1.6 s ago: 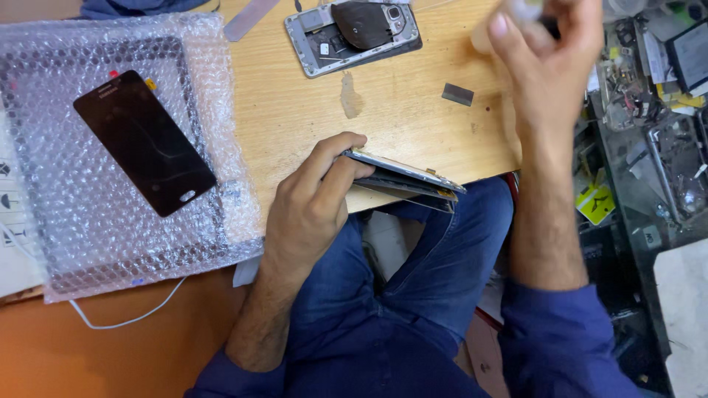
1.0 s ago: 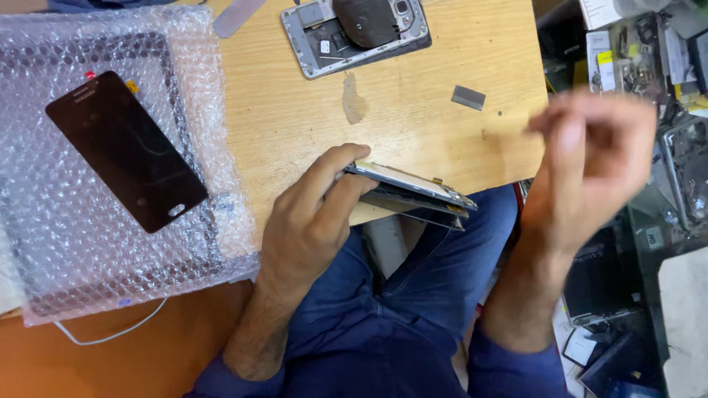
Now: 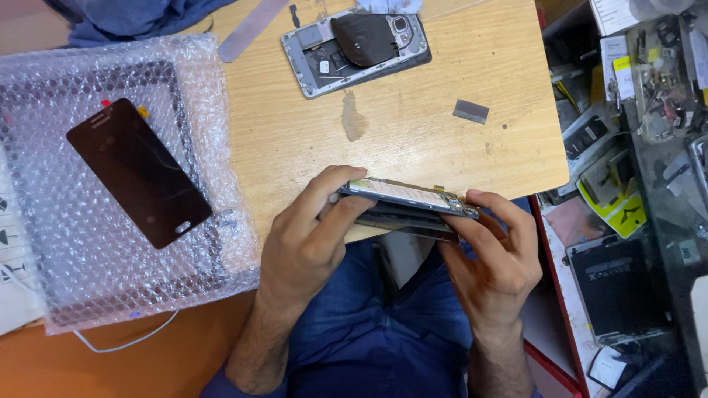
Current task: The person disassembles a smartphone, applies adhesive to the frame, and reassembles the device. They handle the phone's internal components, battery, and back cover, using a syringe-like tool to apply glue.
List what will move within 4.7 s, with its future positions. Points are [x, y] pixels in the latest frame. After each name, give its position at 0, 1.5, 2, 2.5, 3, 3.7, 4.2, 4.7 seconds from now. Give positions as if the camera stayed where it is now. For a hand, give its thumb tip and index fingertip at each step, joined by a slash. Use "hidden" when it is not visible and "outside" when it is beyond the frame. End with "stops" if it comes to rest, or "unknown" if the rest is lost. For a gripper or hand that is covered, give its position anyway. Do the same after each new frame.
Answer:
phone midframe with battery and circuit board: [408, 198] [416, 188] [420, 191] [446, 197] [451, 191] [394, 208] [383, 219] [353, 218]
old display panel with orange flex cable: [407, 223] [401, 222] [407, 225] [435, 230] [455, 222] [451, 152] [444, 158] [416, 179]
left hand: [346, 209]/[365, 198] [341, 198]/[365, 192] [352, 204]/[373, 200] [375, 219]/[381, 212] [391, 251]/[397, 224] [409, 245]/[363, 167] [391, 256]/[365, 172] [367, 261]/[342, 162]
right hand: [442, 231]/[447, 212] [449, 232]/[478, 220] [437, 234]/[436, 219] [479, 232]/[475, 204] [494, 210]/[491, 137] [442, 187]/[463, 165] [436, 189]/[452, 165] [414, 192]/[431, 170]

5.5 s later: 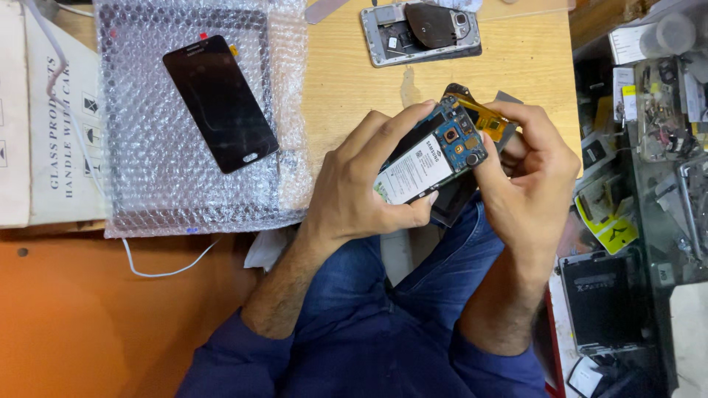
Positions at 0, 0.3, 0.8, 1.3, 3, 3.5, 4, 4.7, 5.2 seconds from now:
phone midframe with battery and circuit board: [429, 155] [426, 155] [423, 157] [390, 132] [397, 135] [385, 159] [386, 152] [454, 154] [445, 130]
old display panel with orange flex cable: [478, 138] [470, 126] [472, 141] [469, 152] [562, 21] outside hidden hidden hidden
left hand: [422, 196]/[425, 106] [422, 196]/[422, 100] [419, 201]/[425, 107] [391, 181]/[382, 90] [409, 175]/[390, 93] [421, 185]/[395, 120] [387, 151]/[406, 108] [429, 194]/[370, 102] [408, 169]/[372, 90]
right hand: [473, 134]/[486, 108] [463, 143]/[481, 119] [484, 127]/[496, 96] [505, 139]/[521, 108] [624, 11]/outside outside [681, 286]/outside [474, 205]/[533, 134] [468, 169]/[508, 109]

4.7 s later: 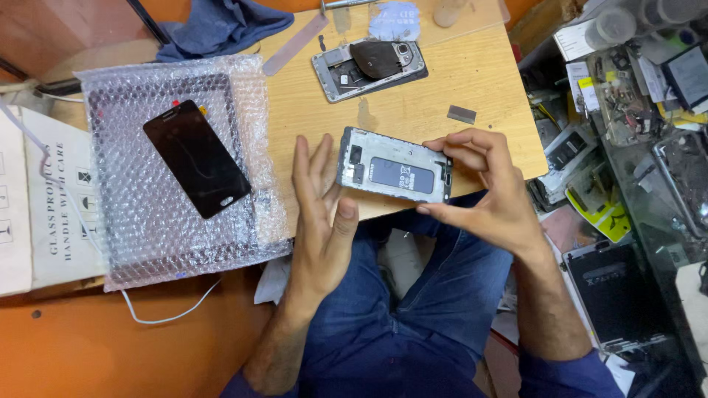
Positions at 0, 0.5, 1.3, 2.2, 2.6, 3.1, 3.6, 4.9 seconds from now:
phone midframe with battery and circuit board: [395, 166] [391, 145] [390, 148] [390, 148] [390, 148] [390, 148] [390, 148] [374, 149]
needle-tip squeeze bottle: [446, 11] [446, 11] [446, 11] [446, 11] [446, 11] [446, 11] [446, 11] [416, 6]
left hand: [351, 207]/[304, 136] [357, 186]/[308, 125] [340, 175]/[322, 132] [350, 190]/[332, 166] [355, 180]/[334, 147] [352, 180]/[325, 146] [361, 186]/[321, 157] [357, 188]/[314, 138]
right hand: [423, 209]/[455, 137] [418, 176]/[438, 117] [387, 214]/[390, 195] unknown

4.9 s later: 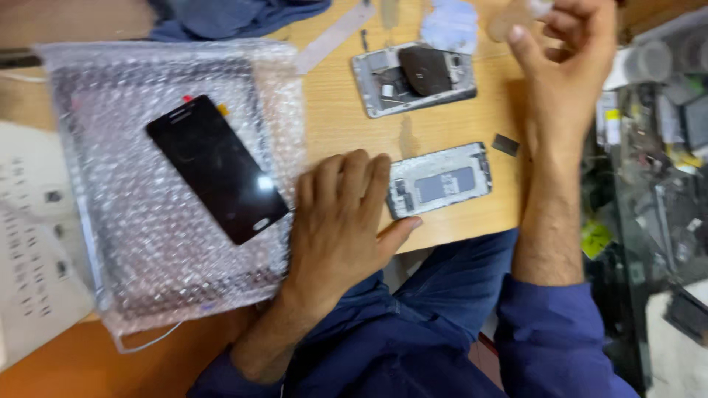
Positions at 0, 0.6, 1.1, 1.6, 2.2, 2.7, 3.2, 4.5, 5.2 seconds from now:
phone midframe with battery and circuit board: [438, 179] [426, 185] [428, 192] stops
needle-tip squeeze bottle: [514, 17] [575, 49] [494, 282] [464, 276] [470, 273] [493, 265] [522, 258] [510, 212] [478, 221]
left hand: [419, 225]/[384, 161] [394, 237]/[367, 169] [388, 238]/[367, 178] [386, 241]/[366, 180] [386, 239]/[367, 181] [392, 239]/[372, 179] [388, 236]/[370, 178] [385, 237]/[366, 179] [386, 238]/[363, 178]
right hand: [516, 45]/[563, 11] [545, 74]/[586, 35] [474, 285]/[510, 266] [452, 278]/[474, 260] [458, 274]/[482, 255] [478, 268]/[507, 250] [500, 260]/[530, 246] [492, 215]/[523, 195] [465, 225]/[492, 201]

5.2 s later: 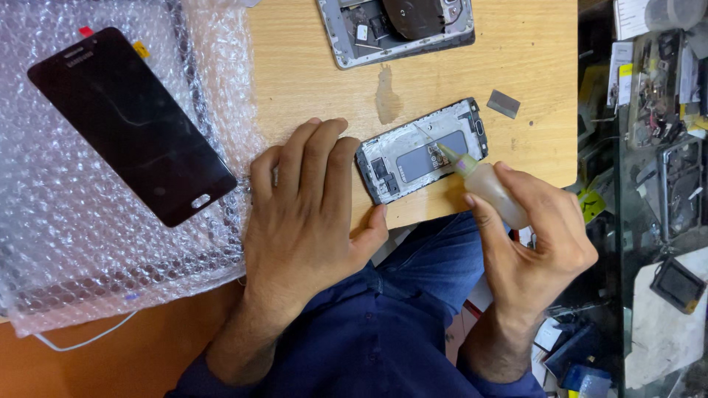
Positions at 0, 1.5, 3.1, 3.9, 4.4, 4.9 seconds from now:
needle-tip squeeze bottle: [491, 191] [456, 204] hidden hidden hidden hidden
left hand: [379, 213]/[350, 140] [380, 206]/[346, 137] [394, 215]/[370, 159] unknown
right hand: [472, 194]/[509, 167] [436, 204]/[469, 177] [298, 68]/outside outside outside outside

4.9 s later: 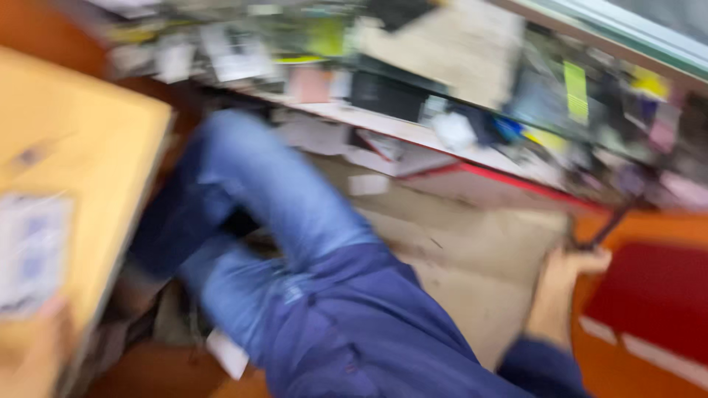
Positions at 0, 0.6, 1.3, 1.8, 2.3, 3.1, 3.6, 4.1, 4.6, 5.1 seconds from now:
phone midframe with battery and circuit board: [28, 252] [23, 245] [76, 245] [101, 244] [110, 231] stops
blue patterned rectangular pad: [612, 224] [205, 187] [94, 183] [77, 209] [111, 219] stops
small gray razor blade: [67, 167] [67, 167] [67, 167] [67, 167] [48, 141] [129, 184] [131, 180] [129, 206] [104, 203] [121, 219]
left hand: [127, 207]/[38, 175] [26, 308]/outside [62, 316]/outside [50, 330]/outside [60, 327]/outside [57, 320]/outside [68, 314]/outside [79, 312]/outside [78, 312]/outside [85, 310]/outside
right hand: [636, 236]/[629, 238] [185, 161]/[176, 143] [94, 214]/[52, 194] [88, 216]/[51, 208] [31, 169]/[6, 155] [96, 202]/[84, 185] [98, 203]/[94, 193] [87, 213]/[85, 204] [57, 236]/[53, 229] [85, 243]/[83, 234]

